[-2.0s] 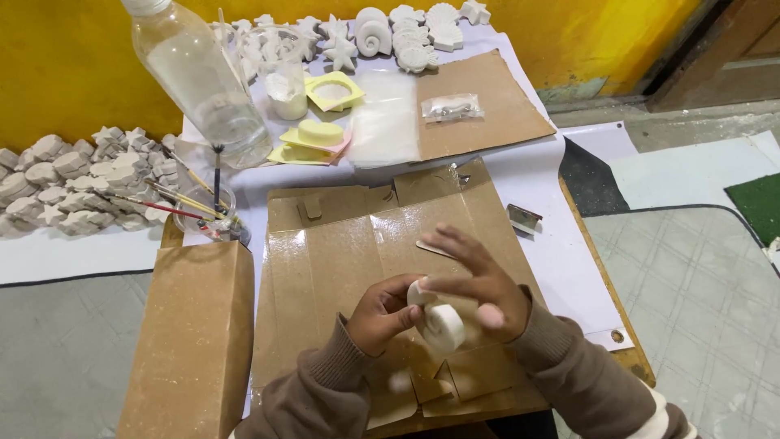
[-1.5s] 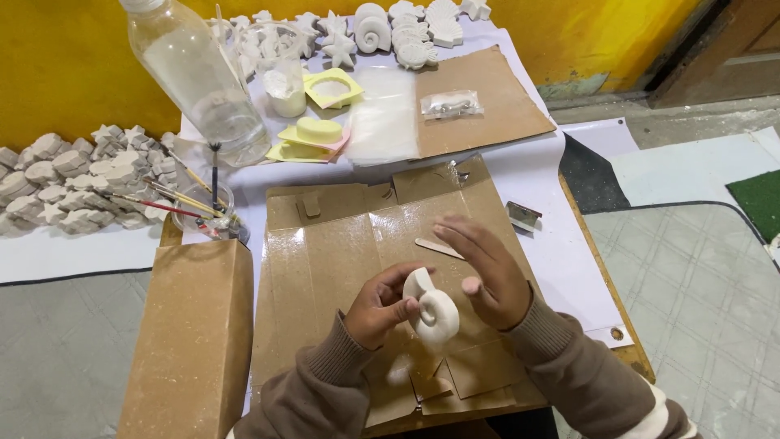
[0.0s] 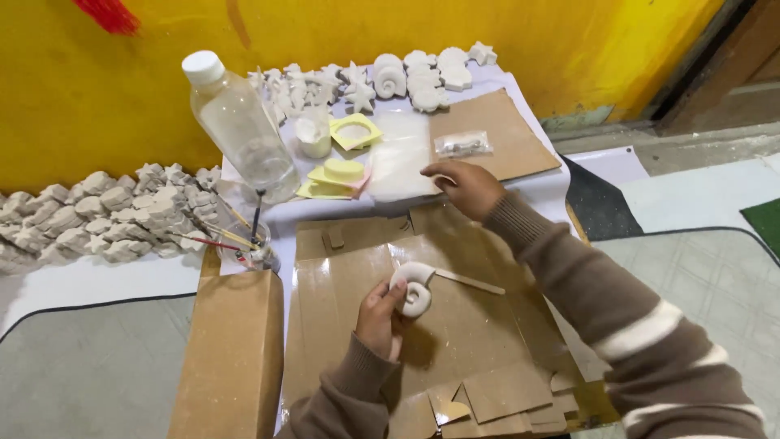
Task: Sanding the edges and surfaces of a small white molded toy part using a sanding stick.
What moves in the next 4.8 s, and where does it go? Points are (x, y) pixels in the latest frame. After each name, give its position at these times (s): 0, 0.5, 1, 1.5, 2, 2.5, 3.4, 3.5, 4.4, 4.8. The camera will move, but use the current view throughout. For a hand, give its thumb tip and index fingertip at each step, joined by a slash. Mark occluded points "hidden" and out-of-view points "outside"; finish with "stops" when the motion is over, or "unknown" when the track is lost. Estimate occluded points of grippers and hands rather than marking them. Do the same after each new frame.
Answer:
white molded spiral shell: (413, 290) (408, 291) (370, 270) (411, 292) (423, 303) (439, 293) (472, 272) (454, 290) (486, 260) (456, 292)
clear plastic bag: hidden (391, 151) (405, 189) (439, 290) (438, 341) (429, 381) (439, 356) (421, 377) (433, 316) (415, 313)
left hand: (402, 285)/(406, 276) (401, 284)/(402, 275) (348, 262)/(370, 252) (392, 276)/(409, 279) (408, 288)/(423, 288) (419, 295)/(425, 293) (410, 280)/(430, 283) (411, 278)/(440, 304) (410, 289)/(410, 266) (400, 287)/(405, 271)
right hand: (436, 180)/(422, 173) (408, 156)/(407, 158) (448, 222)/(443, 215) (461, 338)/(452, 340) (457, 405)/(452, 396) (418, 317)/(402, 287) (480, 274)/(473, 255) (460, 295)/(455, 273) (499, 256)/(485, 239) (464, 286)/(449, 276)

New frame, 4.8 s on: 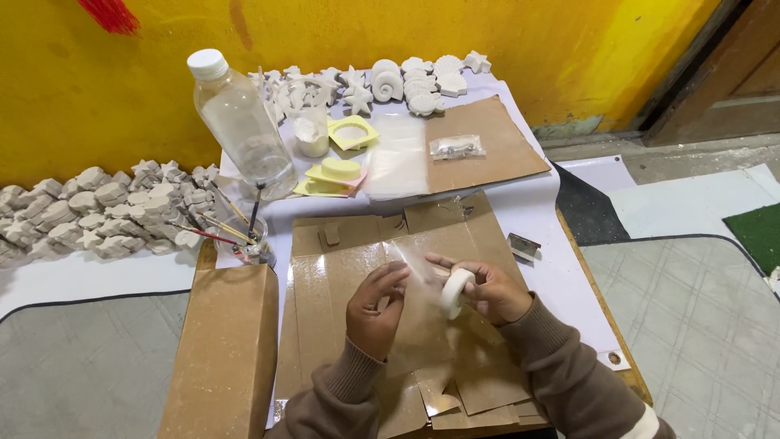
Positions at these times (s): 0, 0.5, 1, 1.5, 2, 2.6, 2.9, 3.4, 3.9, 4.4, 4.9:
white molded spiral shell: (456, 291) (451, 288) (482, 255) (469, 277) (462, 282) (457, 283) (451, 290) (446, 295) (447, 291) (445, 296) (444, 287)
clear plastic bag: (417, 311) (413, 316) (418, 328) (430, 343) (434, 346) (432, 347) (429, 342) (432, 345) (437, 345) (439, 347) (439, 336)
left hand: (402, 287)/(408, 271) (396, 284)/(370, 252) (402, 286)/(397, 268) (424, 300)/(420, 278) (434, 309)/(429, 286) (420, 303)/(413, 279) (409, 295)/(410, 277) (415, 296)/(407, 276) (435, 313)/(427, 281) (438, 313)/(423, 282) (421, 292)/(418, 289)
right hand: (463, 286)/(449, 277) (451, 293)/(447, 276) (477, 256)/(485, 231) (470, 280)/(474, 245) (469, 281)/(467, 257) (461, 287)/(462, 263) (450, 294)/(454, 269) (449, 296)/(449, 276) (448, 293)/(449, 272) (447, 290)/(442, 273) (444, 281)/(446, 262)

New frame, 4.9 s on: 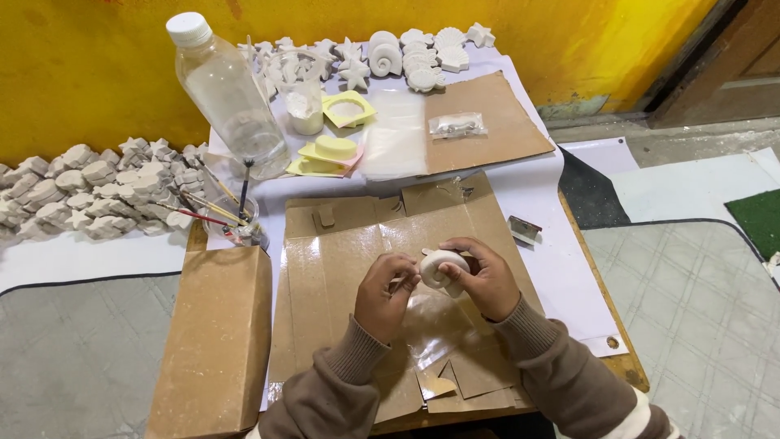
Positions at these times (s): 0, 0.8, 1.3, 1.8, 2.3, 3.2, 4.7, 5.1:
white molded spiral shell: (442, 270) (441, 276) (437, 279) (410, 256) (426, 270) (429, 269) (425, 286) (420, 296)
clear plastic bag: (436, 320) (434, 326) (431, 333) (434, 330) (446, 332) (446, 337) (427, 347) (420, 355)
left hand: (418, 275)/(416, 272) (417, 277)/(415, 281) (421, 276)/(420, 257) (398, 265)/(389, 235) (414, 272)/(408, 245) (400, 266)/(404, 275) (424, 279)/(419, 263) (412, 272)/(413, 269)
right hand: (443, 263)/(445, 244) (438, 270)/(441, 249) (431, 275)/(432, 254) (442, 265)/(439, 239) (452, 254)/(451, 238) (439, 262)/(439, 238) (431, 269)/(422, 263) (428, 290)/(420, 274)

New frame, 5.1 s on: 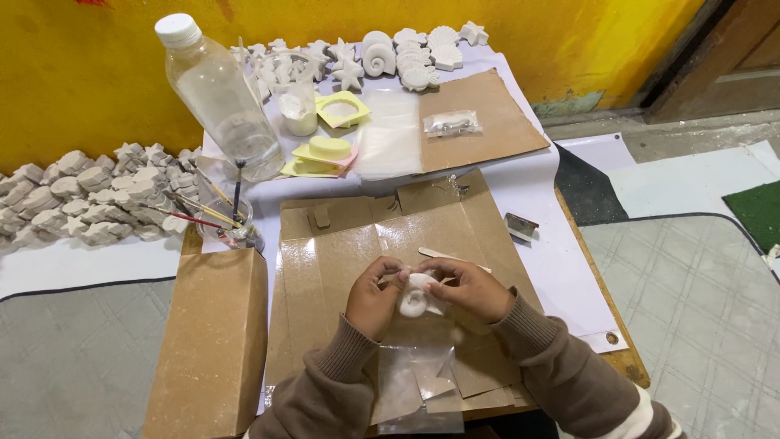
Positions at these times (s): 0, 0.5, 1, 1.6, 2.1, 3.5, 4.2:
white molded spiral shell: (417, 295) (424, 275) (433, 285) (424, 316) (409, 326) (436, 304) (424, 293)
clear plastic bag: (418, 355) (418, 337) (440, 336) (417, 340) (410, 318) (439, 267) (422, 260)
left hand: (408, 271)/(409, 269) (421, 277)/(412, 260) (428, 287)/(423, 271) (397, 264)/(414, 262) (369, 249)/(387, 245) (416, 276)/(430, 278) (403, 267)/(413, 268)
right hand: (425, 289)/(416, 274) (435, 260)/(428, 249) (449, 248)/(445, 247) (435, 272)/(431, 270) (406, 332)/(407, 261) (451, 249)/(443, 253) (434, 269)/(428, 256)

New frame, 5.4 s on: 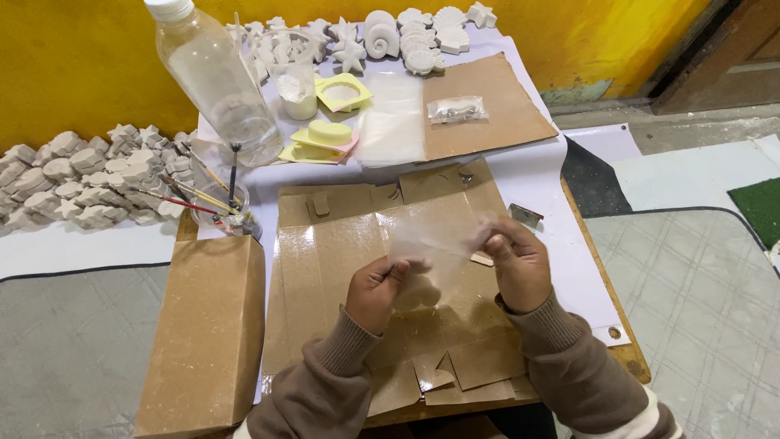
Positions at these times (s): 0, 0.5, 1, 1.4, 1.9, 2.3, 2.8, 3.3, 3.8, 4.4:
white molded spiral shell: (416, 287) (422, 264) (418, 275) stops
clear plastic bag: (433, 259) (428, 241) (423, 247) (427, 269) (434, 273) (437, 261) (427, 246) (431, 253) (428, 268) (426, 265)
left hand: (409, 259)/(426, 263) (398, 253)/(404, 255) (390, 253)/(394, 250) (385, 265)/(387, 260) (388, 270)/(390, 266) (424, 274)/(408, 245) (396, 258)/(396, 247) (401, 265)/(404, 264) (410, 271)/(402, 258) (395, 262)/(393, 245)
right hand: (491, 236)/(484, 220) (448, 253)/(445, 250) (451, 248)/(448, 244) (469, 252)/(472, 242) (485, 268)/(478, 233) (471, 247)/(505, 202) (464, 254)/(453, 247) (466, 252)/(457, 250) (466, 253)/(458, 238) (462, 251)/(455, 226)

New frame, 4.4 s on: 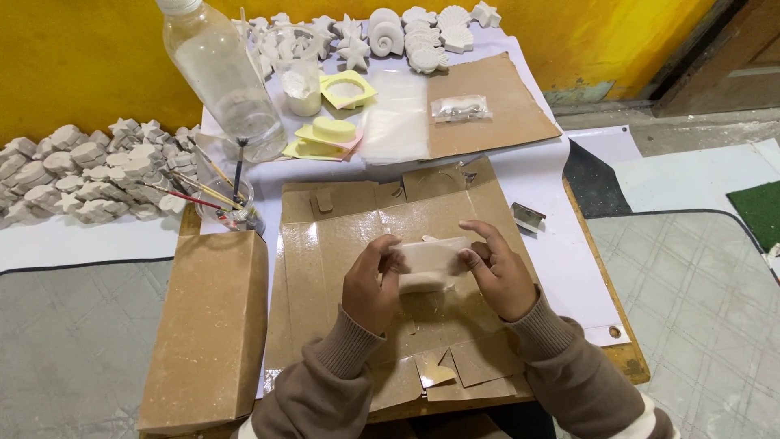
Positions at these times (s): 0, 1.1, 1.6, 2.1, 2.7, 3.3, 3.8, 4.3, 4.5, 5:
white molded spiral shell: (423, 274) (420, 274) (421, 276) (423, 276) (427, 278) (427, 284) (436, 283) (422, 287) (423, 279) (459, 121)
clear plastic bag: (430, 262) (424, 263) (422, 268) (424, 271) (429, 273) (427, 281) (436, 282) (425, 282) (427, 274) (465, 120)
left hand: (399, 259)/(398, 242) (385, 251)/(388, 238) (383, 262)/(377, 238) (409, 267)/(398, 237) (410, 280)/(418, 267) (400, 271)/(401, 260) (416, 295)/(424, 279) (428, 283)/(411, 251) (427, 265)/(406, 238) (398, 250)/(398, 238)
right hand: (465, 249)/(459, 223) (453, 268)/(447, 254) (455, 273)/(449, 248) (454, 274)/(445, 254) (450, 273)/(439, 246) (449, 266)/(440, 264) (445, 261)/(441, 251) (437, 284)/(436, 249) (431, 274)/(435, 246) (474, 109)/(486, 108)

